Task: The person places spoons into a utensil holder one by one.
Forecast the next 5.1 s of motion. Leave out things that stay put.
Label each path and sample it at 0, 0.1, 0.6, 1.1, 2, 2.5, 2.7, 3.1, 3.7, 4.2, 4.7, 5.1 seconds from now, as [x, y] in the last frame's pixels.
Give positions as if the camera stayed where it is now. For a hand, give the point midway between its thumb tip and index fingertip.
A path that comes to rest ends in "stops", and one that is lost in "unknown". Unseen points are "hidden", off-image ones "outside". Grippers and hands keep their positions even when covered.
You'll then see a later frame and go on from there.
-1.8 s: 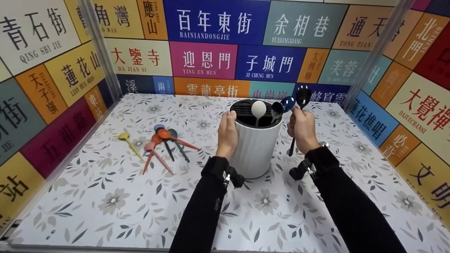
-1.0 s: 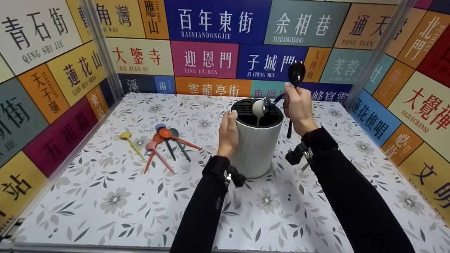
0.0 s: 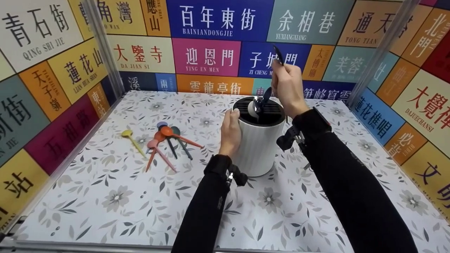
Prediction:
black spork: [281, 65] [281, 62] [284, 63] [289, 75] [287, 104] stops
silver metal spoon: [326, 146] [326, 146] [326, 146] [326, 146] [326, 146] [326, 146] [326, 146] [326, 146] [326, 146] [314, 158] [322, 148] [317, 150]
right hand: [281, 70] [281, 67] [284, 65] [288, 80] [301, 82] [287, 104] [283, 107] [282, 105] [305, 126] [320, 148] [324, 151] [325, 159]

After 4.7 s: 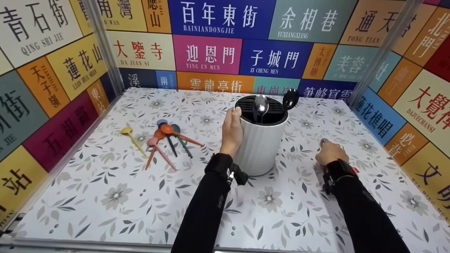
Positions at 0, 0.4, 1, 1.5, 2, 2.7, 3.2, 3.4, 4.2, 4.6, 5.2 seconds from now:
silver metal spoon: [323, 148] [318, 149] [314, 143] [311, 126] [313, 113] [321, 86] [320, 76] [317, 74] [297, 92] [298, 93] [288, 111]
right hand: [325, 151] [326, 158] [320, 147] [311, 126] [315, 111] [321, 87] [316, 77] [311, 78] [286, 91] [291, 75] [305, 76]

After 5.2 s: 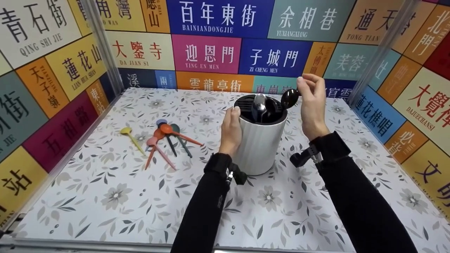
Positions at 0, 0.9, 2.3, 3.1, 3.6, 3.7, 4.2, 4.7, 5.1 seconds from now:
pink spoon: [161, 152] [161, 152] [161, 152] [161, 152] [161, 152] [160, 152] [155, 146] [160, 132] [177, 123]
left hand: [243, 106] [242, 105] [231, 106] [167, 125] [163, 143] [165, 144] [166, 142] [170, 128] [188, 120]
right hand: [303, 75] [282, 102] [284, 109] [288, 105] [287, 106] [287, 106] [285, 105] stops

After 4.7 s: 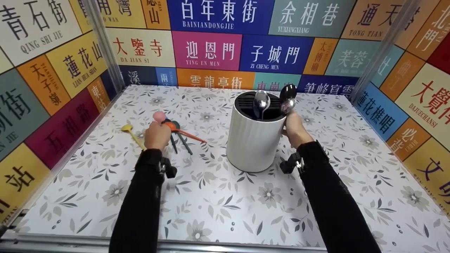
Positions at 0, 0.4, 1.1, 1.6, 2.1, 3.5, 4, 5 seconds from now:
pink spoon: [160, 129] [177, 120] [206, 114] [219, 94] [230, 68] [251, 80] [258, 94] [270, 117]
left hand: [170, 125] [188, 117] [218, 107] [235, 85] [243, 67] [267, 84] [273, 65] [248, 62]

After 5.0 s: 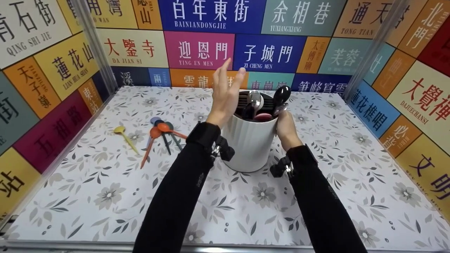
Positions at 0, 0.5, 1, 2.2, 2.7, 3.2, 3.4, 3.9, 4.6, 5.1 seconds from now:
red-orange spoon: [149, 146] [149, 146] [149, 146] [149, 146] [150, 142] [150, 144] [153, 141] [163, 134] [185, 125] [204, 117]
left hand: [239, 62] [214, 71] [190, 83] [160, 136] [158, 141] [161, 134] [163, 131] [173, 128] [197, 121] [214, 114]

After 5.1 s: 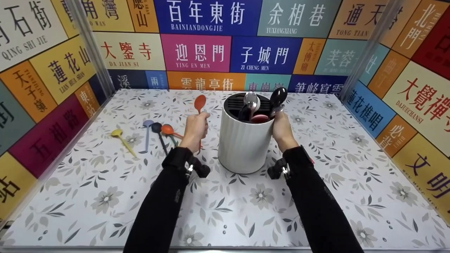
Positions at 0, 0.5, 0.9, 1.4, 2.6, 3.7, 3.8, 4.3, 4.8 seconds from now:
red-orange spoon: [200, 119] [204, 114] [209, 107] [215, 91] [235, 83] hidden hidden [237, 109] [237, 109]
left hand: [211, 116] [216, 107] [222, 96] [228, 79] [247, 77] [242, 60] [240, 59] [223, 63] [202, 80]

